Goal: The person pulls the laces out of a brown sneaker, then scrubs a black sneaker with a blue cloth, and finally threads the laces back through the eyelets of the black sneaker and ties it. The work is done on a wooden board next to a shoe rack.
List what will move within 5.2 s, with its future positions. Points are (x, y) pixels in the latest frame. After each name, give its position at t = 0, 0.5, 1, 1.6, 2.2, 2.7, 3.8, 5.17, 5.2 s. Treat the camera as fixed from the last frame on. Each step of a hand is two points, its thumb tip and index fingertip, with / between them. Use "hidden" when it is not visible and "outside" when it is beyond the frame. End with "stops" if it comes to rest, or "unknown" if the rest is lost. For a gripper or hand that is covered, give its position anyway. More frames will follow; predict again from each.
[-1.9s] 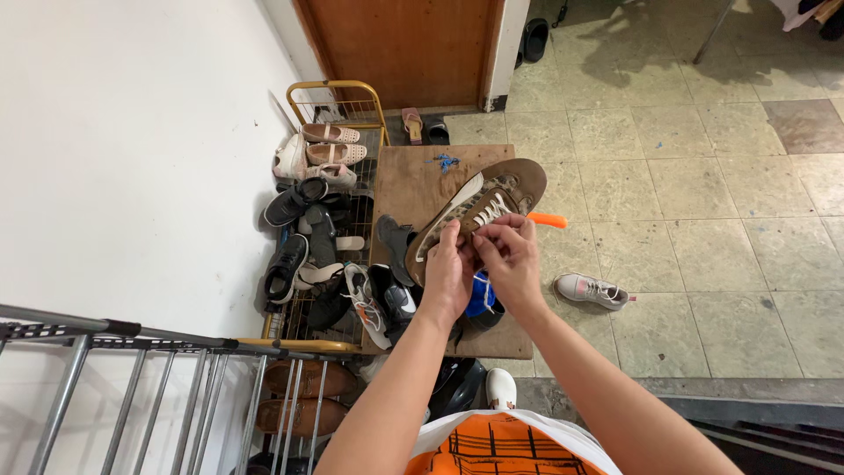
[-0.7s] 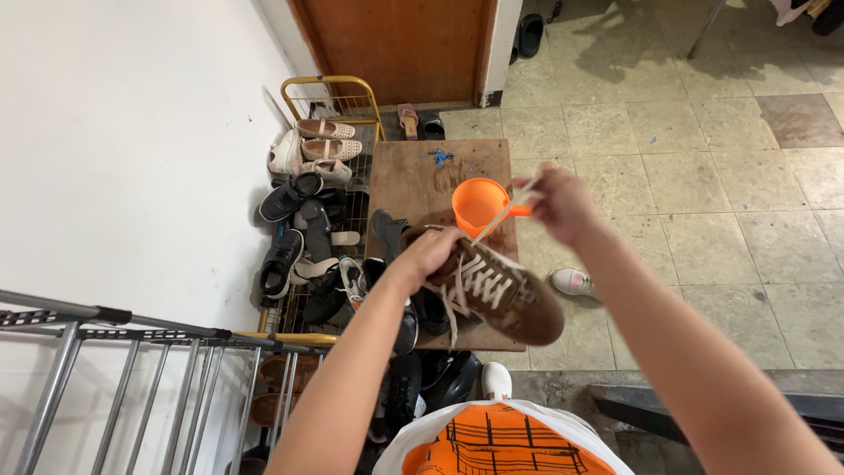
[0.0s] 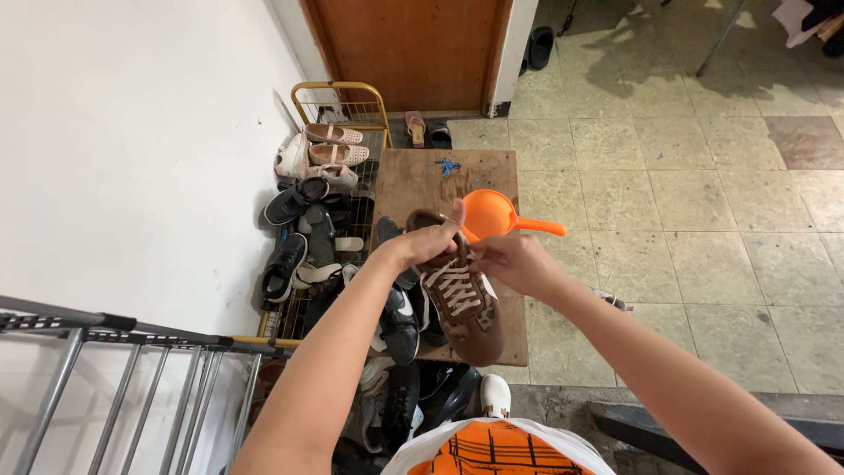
brown sneaker with white laces: (456, 290) (462, 303) (463, 249) (445, 288) (445, 289) (446, 285) (439, 275) (439, 283) (438, 282)
left hand: (456, 206)/(452, 230) (485, 229)/(469, 259) (446, 250)/(438, 233) (431, 276)/(434, 283) (425, 270)/(425, 272) (416, 268)/(403, 269) (382, 249)/(370, 257) (447, 253)/(454, 243) (444, 251)/(451, 241)
right hand: (475, 268)/(471, 249) (487, 292)/(479, 239) (469, 258)/(475, 238) (459, 278)/(464, 252) (470, 271)/(474, 272) (477, 272)/(482, 274) (502, 229)/(490, 232) (465, 264)/(441, 257) (465, 263)/(440, 255)

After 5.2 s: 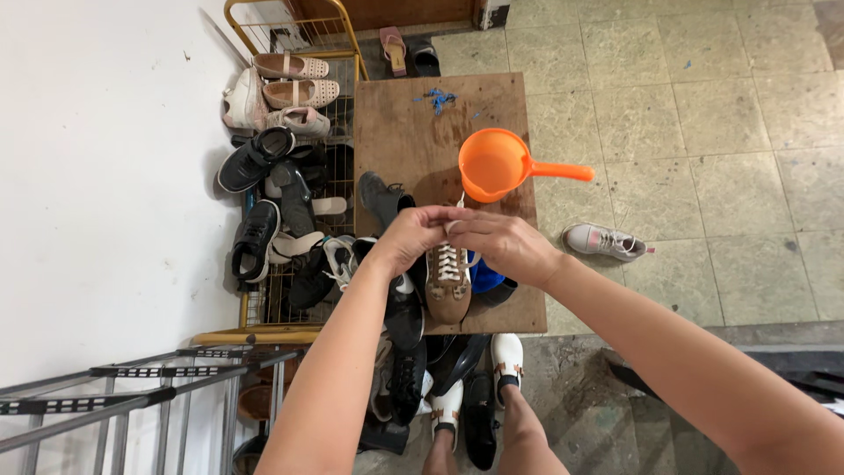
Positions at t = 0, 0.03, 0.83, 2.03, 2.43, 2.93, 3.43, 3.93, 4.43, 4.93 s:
left hand: (455, 227)/(463, 211) (452, 225)/(459, 209) (414, 259)/(412, 237) (419, 237)/(415, 239) (412, 240)/(406, 246) (431, 210)/(437, 209) (452, 223)/(449, 208) (442, 225)/(427, 216) (428, 208)/(439, 226) (390, 229)/(400, 235)
right hand: (482, 244)/(452, 237) (483, 242)/(450, 236) (477, 263)/(484, 253) (458, 241)/(459, 239) (470, 243)/(470, 242) (479, 201)/(467, 203) (456, 206)/(456, 205) (451, 199)/(446, 199) (444, 225)/(433, 213) (492, 215)/(486, 220)

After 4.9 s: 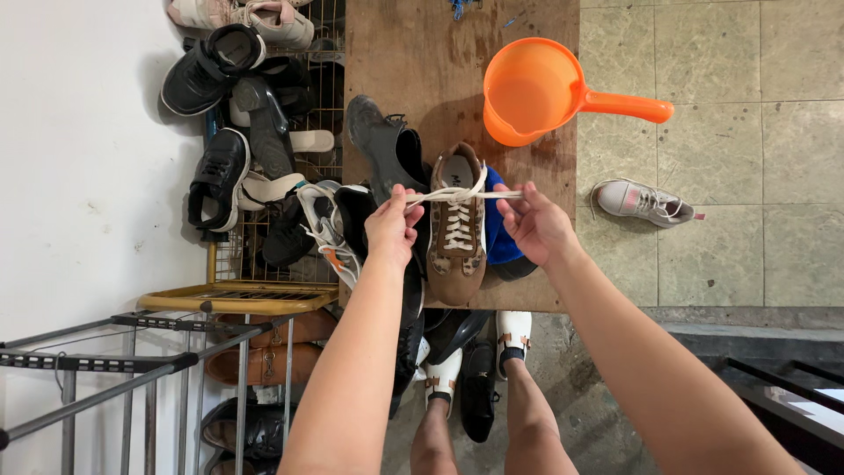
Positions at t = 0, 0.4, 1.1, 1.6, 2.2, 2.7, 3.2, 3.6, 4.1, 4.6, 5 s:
brown sneaker with white laces: (458, 227) (454, 231) (464, 230) (470, 220) (508, 245) (527, 368) (558, 350) (351, 361) hidden hidden outside
left hand: (399, 188)/(410, 196) (373, 196)/(386, 201) (433, 262)/(433, 262) (466, 254)/(454, 235) (478, 297)/(455, 234) (517, 309)/(539, 252) (551, 208)/(533, 126) (258, 187)/(208, 125) unknown
right hand: (529, 184)/(521, 190) (535, 188)/(527, 197) (514, 266)/(509, 263) (478, 266)/(494, 244) (583, 233)/(564, 177) (589, 343)/(580, 317) (504, 365)/(665, 225) (431, 412)/(471, 290) outside outside outside

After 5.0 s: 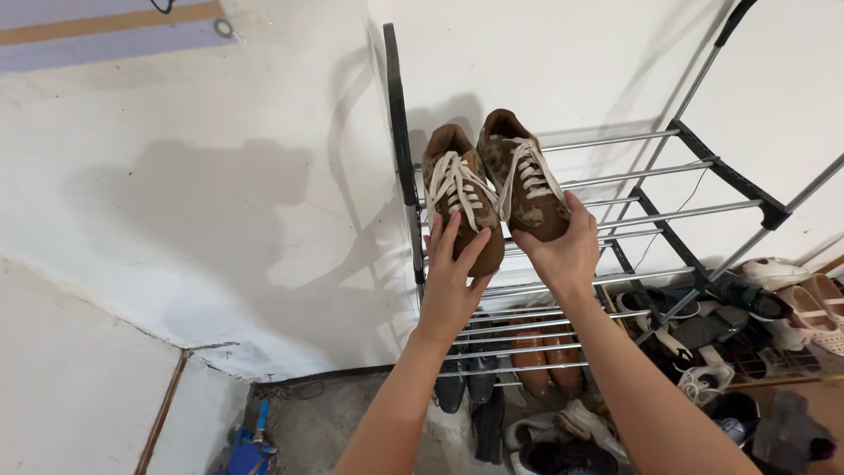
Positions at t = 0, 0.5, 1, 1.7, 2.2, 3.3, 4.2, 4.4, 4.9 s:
black sneaker with white swoosh: (732, 420) (732, 420) (732, 420) (732, 420) (732, 420) (768, 419) outside outside outside
left hand: (492, 272)/(490, 233) (499, 277)/(476, 228) (515, 273)/(483, 228) (692, 427)/(704, 385) (664, 405)/(672, 398) (737, 416)/(722, 411) (831, 414)/(811, 439) outside outside
right hand: (517, 236)/(570, 194) (517, 250)/(580, 196) (541, 274)/(589, 226) outside outside outside outside outside outside

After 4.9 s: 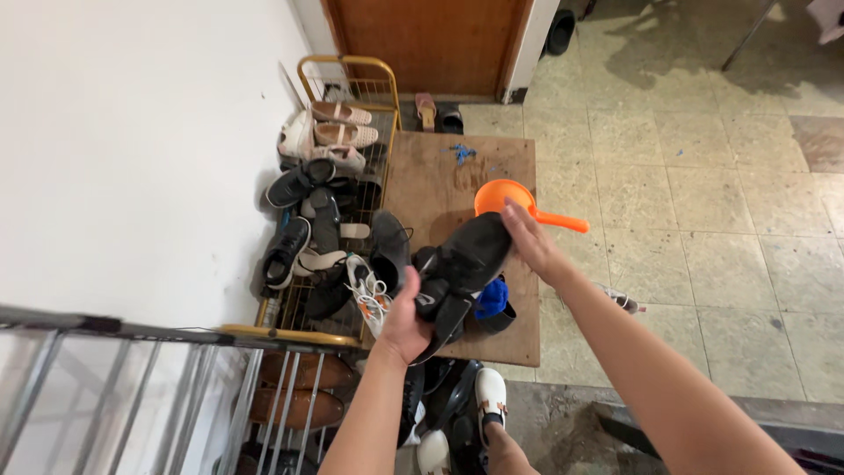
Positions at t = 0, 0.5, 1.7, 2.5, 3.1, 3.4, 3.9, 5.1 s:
black sneaker with white swoosh: (460, 273) (418, 248) (443, 210) (445, 246) (495, 256) (472, 207) (507, 219) (458, 237)
blue cloth: (491, 298) (476, 274) (491, 174) (488, 160) (549, 187) (479, 293) (527, 195) (521, 206)
left hand: (409, 265)/(450, 267) (390, 250)/(404, 249) (413, 233)/(448, 224) (391, 232)/(448, 233) (474, 244)/(498, 238) (436, 208)/(463, 199) (464, 215)/(514, 205) (421, 221)/(490, 201)
right hand: (509, 212)/(506, 200) (489, 290)/(498, 273) (483, 191)/(501, 159) (487, 171)/(511, 134) (545, 162)/(559, 121) (504, 299)/(476, 257) (513, 231)/(521, 191) (507, 213)/(508, 181)

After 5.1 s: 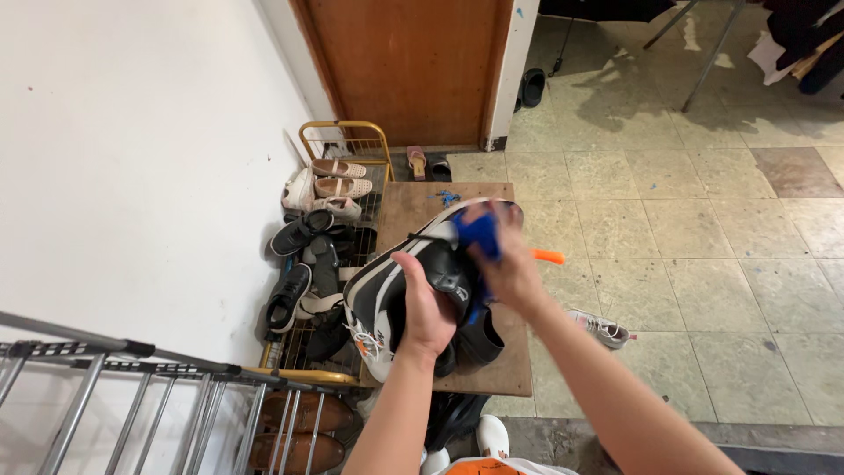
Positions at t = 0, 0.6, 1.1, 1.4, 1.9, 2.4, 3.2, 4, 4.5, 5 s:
black sneaker with white swoosh: (425, 268) (409, 286) (379, 266) (400, 286) (398, 301) (380, 306) (410, 260) (427, 256) (416, 241) (422, 242)
blue cloth: (479, 237) (482, 244) (459, 339) (498, 220) (459, 227) (436, 265) (436, 243) (437, 290) (431, 269) (444, 271)
left hand: (395, 255)/(458, 235) (384, 269)/(450, 249) (321, 267)/(380, 240) (391, 269)/(444, 254) (461, 312)/(442, 267) (457, 322)/(436, 260) (342, 272)/(409, 238) (362, 264)/(421, 245) (376, 261)/(429, 238) (382, 258)/(431, 237)
right hand: (473, 245)/(471, 217) (469, 228)/(465, 205) (467, 300)/(459, 290) (477, 213)/(483, 216) (449, 231)/(459, 203) (423, 297)/(405, 278) (431, 270)/(450, 229) (434, 302)/(426, 272) (404, 290)/(427, 249) (425, 278)/(433, 256)

